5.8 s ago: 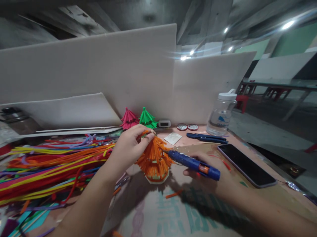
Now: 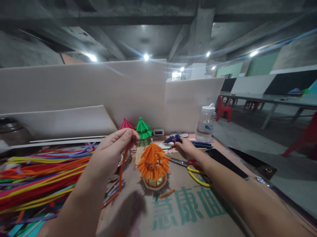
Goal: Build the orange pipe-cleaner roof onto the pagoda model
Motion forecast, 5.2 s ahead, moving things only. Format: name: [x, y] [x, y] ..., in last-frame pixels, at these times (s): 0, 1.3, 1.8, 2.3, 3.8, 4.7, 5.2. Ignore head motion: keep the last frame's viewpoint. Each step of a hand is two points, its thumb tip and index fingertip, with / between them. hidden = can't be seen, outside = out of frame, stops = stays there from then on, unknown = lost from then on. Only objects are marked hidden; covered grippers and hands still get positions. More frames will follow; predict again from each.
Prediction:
long orange pipe cleaner: [122, 168] [176, 181] [180, 165] [163, 152] [170, 169] [173, 183] [171, 179]
left hand: [136, 131]/[136, 141] [159, 143]/[159, 144] [152, 140]/[151, 139] [155, 143]/[155, 144] [159, 148]/[159, 150] [156, 145]/[157, 146] [156, 145]/[156, 146]

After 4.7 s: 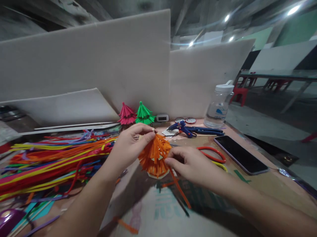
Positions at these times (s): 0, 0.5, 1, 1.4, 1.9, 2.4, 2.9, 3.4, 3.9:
long orange pipe cleaner: [174, 178] [172, 172] [176, 177] [176, 177] [174, 173] [174, 174] [176, 172] [173, 171] [173, 171]
left hand: [155, 133]/[156, 134] [155, 133]/[156, 134] [155, 133]/[155, 134] [155, 138]/[156, 137] [157, 145]/[158, 133] [155, 140]/[157, 136] [155, 139]/[157, 135] [144, 125]/[148, 130] [147, 129]/[150, 123]
right hand: [166, 160]/[168, 168] [168, 159]/[169, 164] [168, 162]/[172, 169] [167, 162]/[170, 168] [167, 161]/[170, 168] [167, 159]/[169, 166] [168, 158]/[171, 165] [172, 146]/[175, 153] [162, 136]/[157, 133]

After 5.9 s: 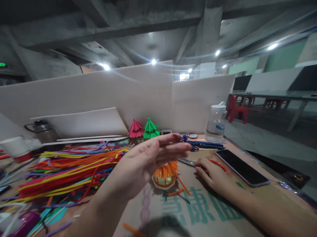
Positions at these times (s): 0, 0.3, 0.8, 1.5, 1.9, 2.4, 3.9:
orange-roofed pagoda model: [165, 170] [165, 170] [165, 170] [164, 162] [164, 158] [164, 160] [165, 161]
red and yellow handled scissors: [195, 164] [195, 164] [195, 164] [201, 166] [206, 169] hidden [204, 177]
long orange pipe cleaner: [180, 181] [180, 181] [180, 181] [180, 181] [180, 181] [175, 176] [161, 193]
left hand: [123, 208]/[144, 187] [154, 131]/[171, 133] [155, 144]/[148, 147] [165, 185]/[162, 169] [161, 175]/[162, 171] [159, 178]/[161, 171] [157, 176]/[161, 172]
right hand: [196, 167]/[195, 170] [196, 167]/[195, 170] [197, 168]/[195, 169] [206, 174]/[198, 163] [210, 172]/[209, 168] [168, 159]/[174, 157] [181, 154]/[180, 158]

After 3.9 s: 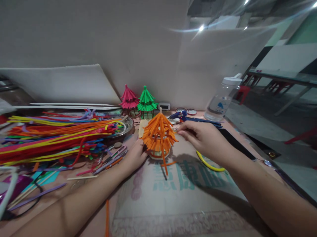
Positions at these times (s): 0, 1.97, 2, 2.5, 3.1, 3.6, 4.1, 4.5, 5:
red and yellow handled scissors: [202, 157] [192, 148] [191, 148] [191, 149] [191, 152] [193, 138] [188, 137] stops
left hand: [150, 149]/[154, 146] [147, 150]/[154, 139] [147, 150]/[154, 139] [147, 149]/[155, 138] [147, 150]/[156, 139] [146, 147]/[150, 141] [152, 149]/[154, 144] stops
right hand: [180, 131]/[178, 135] [196, 162]/[190, 156] [196, 162]/[190, 156] [192, 159]/[189, 156] [190, 166]/[188, 157] [193, 143]/[193, 133] [188, 144]/[186, 141] [173, 167]/[174, 166] [192, 126]/[193, 119]

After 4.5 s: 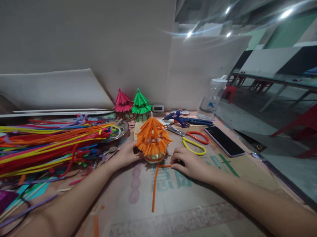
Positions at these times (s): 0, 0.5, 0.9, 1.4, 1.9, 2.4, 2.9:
orange-roofed pagoda model: [153, 140] [153, 140] [152, 140] [153, 139] [149, 134] stops
blue hot glue gun: [175, 117] [175, 117] [174, 116] [181, 111] [183, 120] [178, 129] [178, 130]
left hand: [147, 154]/[148, 146] [148, 154]/[149, 148] [147, 154]/[149, 148] [147, 152]/[148, 149] [146, 148]/[148, 139] [145, 149]/[145, 144] [144, 149]/[145, 143]
right hand: [171, 167]/[171, 166] [186, 126]/[187, 119] [174, 123]/[175, 118] [177, 115]/[176, 116] [175, 129]/[175, 128] [170, 139]/[177, 136] [170, 140]/[175, 136]

